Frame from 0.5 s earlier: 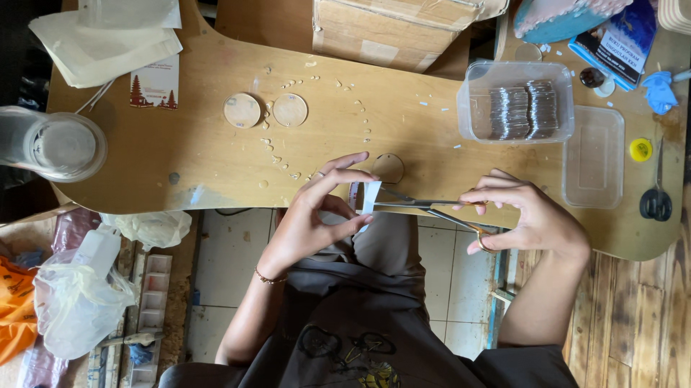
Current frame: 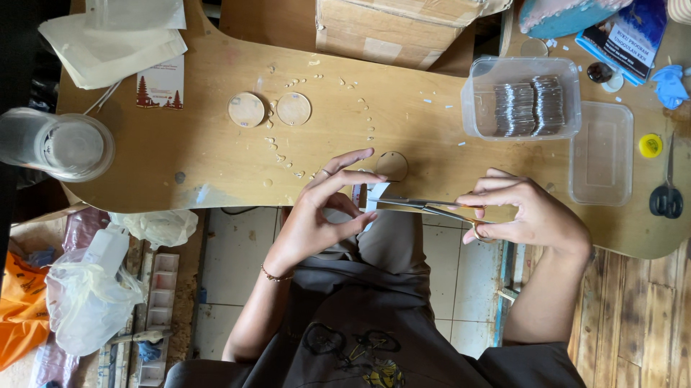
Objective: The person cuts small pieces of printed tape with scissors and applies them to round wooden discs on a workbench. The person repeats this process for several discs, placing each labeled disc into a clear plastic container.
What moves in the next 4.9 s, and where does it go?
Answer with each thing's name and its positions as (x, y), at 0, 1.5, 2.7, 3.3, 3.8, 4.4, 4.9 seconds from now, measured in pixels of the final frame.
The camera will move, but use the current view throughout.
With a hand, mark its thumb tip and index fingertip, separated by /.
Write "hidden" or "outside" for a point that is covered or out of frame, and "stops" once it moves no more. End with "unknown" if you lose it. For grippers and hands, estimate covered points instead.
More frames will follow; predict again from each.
gold-handled metal scissors: (430, 206) (422, 209) (454, 149) stops
white tape roll: (358, 210) (360, 242) (361, 235) (327, 158) (328, 153) stops
small white tape piece: hidden (385, 191) (399, 199) (416, 163) (414, 144) (394, 185) (388, 187)
round wooden disc: (391, 166) (391, 166) (391, 166) (391, 166) (397, 170) (384, 183) (392, 184)
left hand: (374, 214)/(382, 185) (373, 233)/(381, 184) (368, 239)/(393, 184) (335, 191)/(356, 166) (348, 183)/(349, 160) (375, 185)/(372, 173) (385, 187)/(383, 168)
right hand: (467, 232)/(454, 206) (461, 247)/(448, 207) (406, 202)/(405, 201) (402, 197)/(410, 175) (383, 189)/(413, 152) (403, 194)/(396, 203) (395, 196)/(388, 202)

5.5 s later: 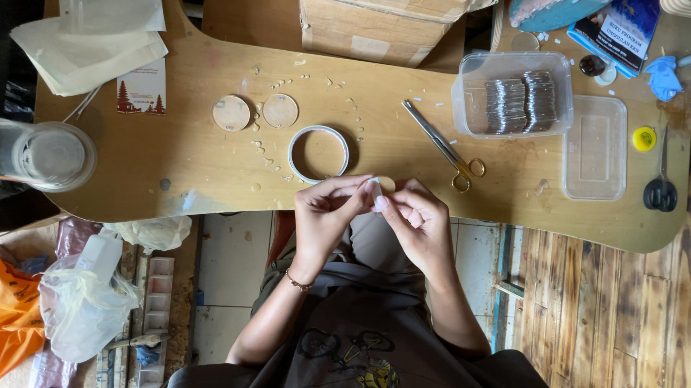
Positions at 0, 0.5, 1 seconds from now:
right hand: (378, 197)/(373, 203) (367, 207)/(365, 226) (392, 196)/(402, 191)

